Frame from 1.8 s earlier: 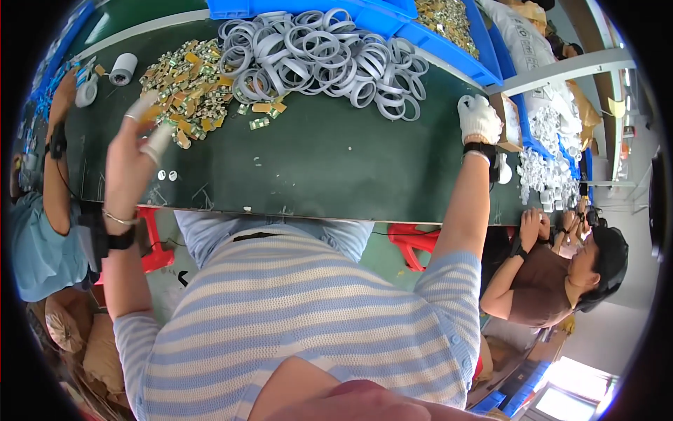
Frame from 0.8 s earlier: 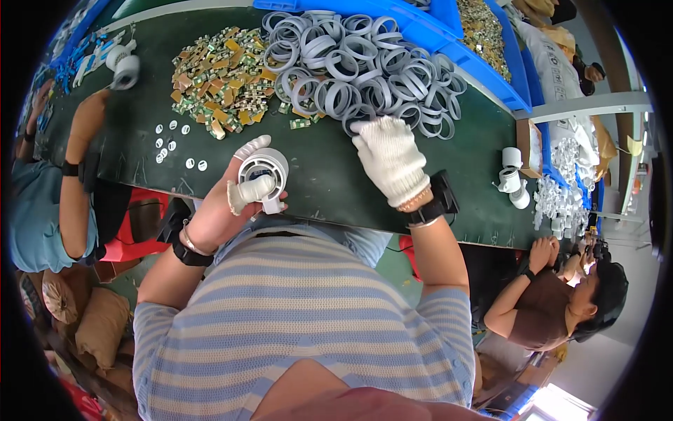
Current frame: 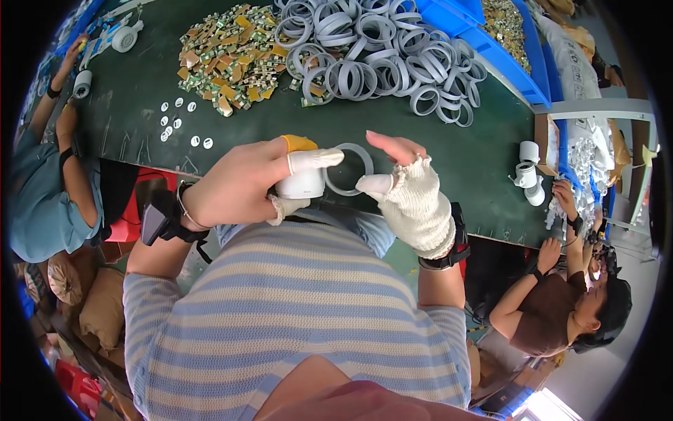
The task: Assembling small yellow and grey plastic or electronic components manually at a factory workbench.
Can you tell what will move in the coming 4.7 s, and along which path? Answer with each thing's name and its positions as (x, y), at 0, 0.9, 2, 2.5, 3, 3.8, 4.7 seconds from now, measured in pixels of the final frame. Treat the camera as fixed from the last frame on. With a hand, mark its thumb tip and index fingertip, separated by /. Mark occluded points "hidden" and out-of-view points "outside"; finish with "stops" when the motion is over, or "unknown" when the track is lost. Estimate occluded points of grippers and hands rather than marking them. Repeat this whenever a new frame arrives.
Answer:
white cylindrical plastic housing: (300, 179) (312, 163) (317, 145) (335, 180) (380, 151) (358, 162) (360, 174)
grey plastic ring: (347, 169) (348, 145) (331, 165) (339, 189) (384, 145) hidden hidden
small yellow-green circuit board: hidden hidden hidden hidden (311, 100) (329, 159) (330, 179)
left hand: (293, 201)/(328, 162) (297, 190)/(328, 147) (329, 200)/(312, 110) (339, 222)/(357, 175) (298, 104)/(303, 91) (323, 166)/(324, 146) (324, 187)/(327, 172)
right hand: (368, 184)/(361, 175) (356, 179)/(350, 161) (348, 181)/(357, 160) (320, 195)/(338, 153) (384, 136)/(390, 125) (349, 174)/(351, 169) (348, 189)/(350, 178)

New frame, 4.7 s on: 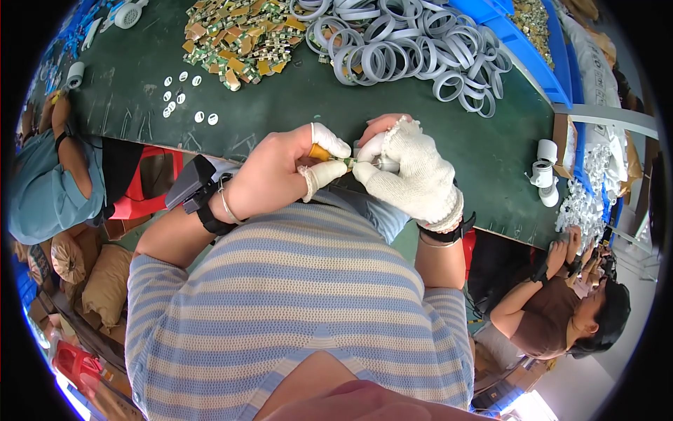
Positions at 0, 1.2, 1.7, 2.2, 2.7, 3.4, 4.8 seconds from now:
white cylindrical plastic housing: (381, 160) (128, 31) stops
white cylindrical plastic housing: hidden (530, 128) (513, 143) (430, 93) (309, 127) (323, 161) (338, 118)
white cylindrical plastic housing: hidden (518, 105) (498, 89) stops
grey plastic ring: hidden hidden hidden (342, 112) (340, 102) (385, 139) (347, 146)
small yellow-green circuit board: (345, 162) outside stops
left hand: (338, 171)/(342, 155) (169, 50)/(145, 16) (290, 143)/(295, 96) (334, 99)/(346, 82) (286, 112)/(322, 106) (316, 186)/(344, 136) (339, 186)/(325, 79)
right hand: (364, 174)/(367, 163) (515, 121)/(533, 117) (510, 140)/(512, 124) (407, 118)/(446, 83) (342, 159)/(354, 107) (436, 128)/(398, 112) (370, 166)/(376, 144)

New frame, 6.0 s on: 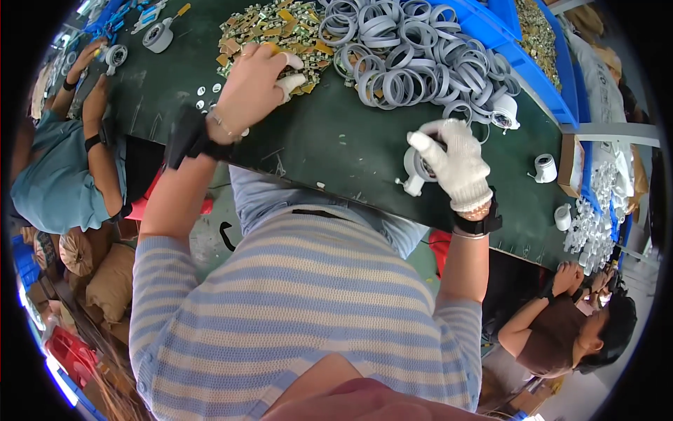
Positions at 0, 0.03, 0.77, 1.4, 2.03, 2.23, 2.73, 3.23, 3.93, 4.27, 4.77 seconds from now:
white cylindrical plastic housing: (423, 164) (422, 162) (424, 159) (397, 191) (400, 172) (396, 173) (398, 173) (286, 130) (187, 15) stops
white cylindrical plastic housing: (545, 168) (545, 168) (545, 168) (545, 168) (545, 168) (545, 168) (545, 168) (506, 159) (431, 147) (360, 134) (360, 167)
grey plastic ring: (426, 162) (426, 159) (429, 155) (413, 159) (395, 163) (393, 165) hidden hidden (187, 19) stops
grey plastic ring: hidden hidden hidden hidden hidden hidden (459, 118) (459, 118) (459, 118) (454, 116) (448, 147)
small yellow-green circuit board: hidden hidden (360, 130) (379, 166) (372, 172) (373, 178) (377, 179) hidden hidden hidden hidden
left hand: (300, 91)/(299, 77) (299, 86)/(300, 73) (345, 141)/(352, 125) (364, 171)/(376, 155) (362, 182)/(367, 166) (362, 185)/(366, 172) (364, 184)/(368, 174) (265, 97)/(265, 83) (381, 175)/(389, 120) (340, 133)/(351, 111) (354, 197)/(365, 133)
right hand: (415, 150)/(429, 140) (417, 142)/(430, 131) (418, 182)/(422, 174) (395, 181)/(399, 176) (388, 186)/(392, 177) (387, 188)/(391, 179) (384, 191)/(389, 182) (518, 148)/(532, 139) (419, 170)/(449, 126) (438, 124)/(454, 116) (479, 162)/(462, 150)

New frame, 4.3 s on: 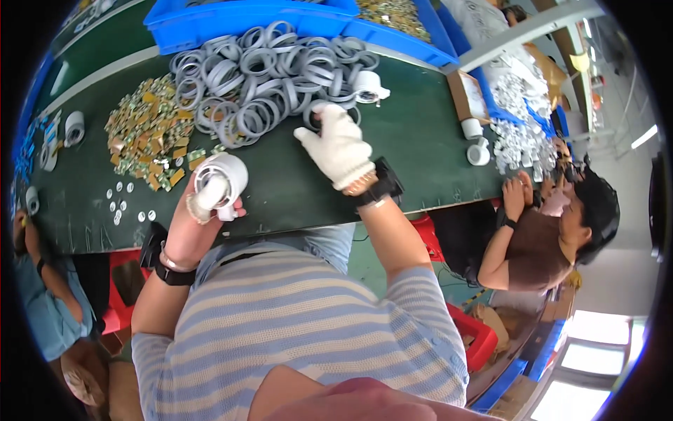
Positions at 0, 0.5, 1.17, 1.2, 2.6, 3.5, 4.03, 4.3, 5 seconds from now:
white cylindrical plastic housing: (221, 181) (229, 207) (238, 221) (240, 220) (215, 179) (220, 182) (233, 193) (248, 211) (294, 179)
grey plastic ring: (318, 116) (309, 149) (279, 208) (280, 209) (243, 195) (244, 193) (254, 199) (265, 218) (306, 169)
left hand: (215, 185)/(222, 159) (250, 233)/(235, 174) (230, 240)/(262, 216) (231, 240)/(264, 216) (255, 224)/(215, 148) (259, 223)/(221, 149) (266, 227)/(243, 162) (277, 238)/(280, 191) (214, 175)/(227, 160)
right hand: (306, 130)/(318, 116) (343, 147)/(323, 145) (272, 177)/(272, 206) (270, 178)/(271, 204) (262, 210)/(266, 193) (263, 203)/(263, 184) (263, 204)/(279, 158) (253, 239)/(251, 181) (305, 173)/(310, 157)

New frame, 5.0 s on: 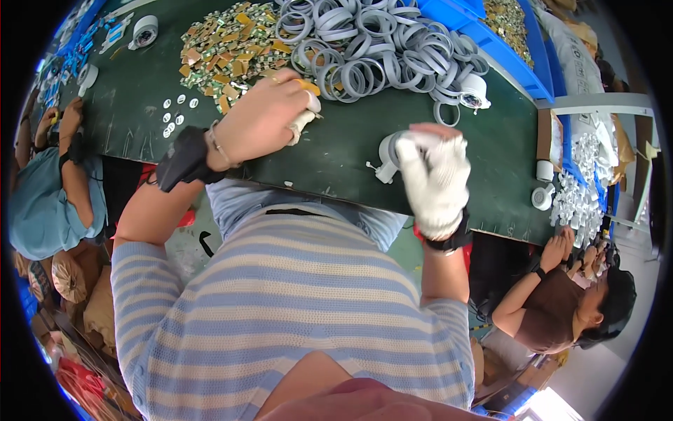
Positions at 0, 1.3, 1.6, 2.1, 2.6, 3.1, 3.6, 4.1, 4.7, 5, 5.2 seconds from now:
white cylindrical plastic housing: (473, 92) (473, 92) (473, 92) (478, 93) (481, 113) (317, 144) (332, 170) (323, 164) (337, 136) (338, 137) (335, 146)
white cylindrical plastic housing: (394, 156) (367, 169) (363, 170) (175, 109) (112, 50) stops
grey plastic ring: (401, 149) (358, 162) hidden hidden hidden hidden hidden hidden hidden hidden hidden
grey plastic ring: (447, 113) (447, 113) (447, 113) (447, 113) (447, 113) (445, 114) (385, 150) (372, 149) (341, 160) stops
small yellow-green circuit board: (314, 114) (341, 174) (342, 179) hidden hidden hidden hidden hidden hidden hidden hidden
left hand: (295, 119)/(316, 108) (331, 183)/(337, 167) (332, 187)/(335, 174) (158, 87)/(157, 77) (281, 143)/(278, 83) (318, 143)/(322, 110) (328, 192)/(349, 146) (325, 171)/(340, 116) (331, 196)/(329, 101) (333, 192)/(329, 104) (334, 193)/(335, 112)
right hand: (397, 152)/(408, 139) (352, 187)/(357, 177) (350, 187)/(352, 179) (479, 99)/(495, 76) (487, 114)/(496, 103) (436, 125)/(448, 113) (431, 148)/(398, 137) (379, 184)/(376, 154) (368, 179)/(361, 153) (368, 177)/(363, 150) (363, 162)/(376, 133)

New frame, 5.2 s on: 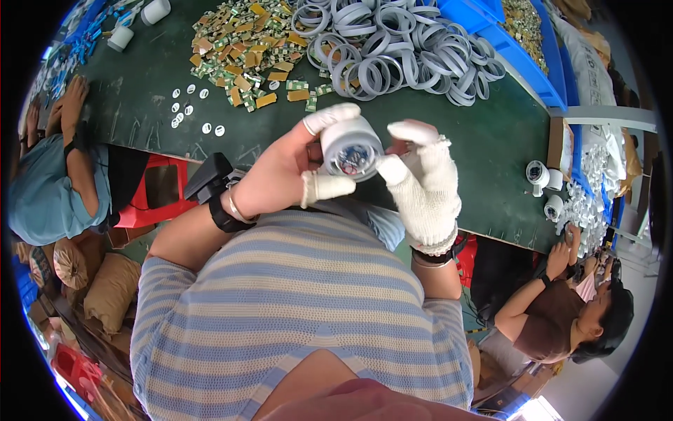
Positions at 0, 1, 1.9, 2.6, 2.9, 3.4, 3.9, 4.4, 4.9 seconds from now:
white cylindrical plastic housing: (350, 144) (417, 153) (384, 183) (379, 174) (371, 169) (363, 173) (146, 68) (118, 33) (118, 33)
white cylindrical plastic housing: (537, 174) (537, 174) (537, 174) (537, 174) (537, 174) (537, 174) (537, 172) (323, 126) (270, 124)
grey plastic ring: (353, 156) (421, 148) hidden hidden (361, 157) (270, 103) (177, 59) (116, 39) (116, 39)
left hand: (347, 193)/(352, 110) (300, 109)/(311, 92) (342, 178)/(348, 160) (344, 183)/(349, 174) (341, 181)/(343, 167) (336, 186)/(338, 174) (125, 72)/(123, 55) (316, 124)/(316, 87) (254, 111)/(274, 93)
right hand: (379, 164)/(393, 134) (401, 171)/(409, 158) (369, 185)/(372, 178) (361, 194)/(370, 181) (361, 187)/(370, 174) (351, 188)/(360, 178) (535, 165)/(553, 172) (347, 147)/(356, 108) (383, 85)/(383, 70)

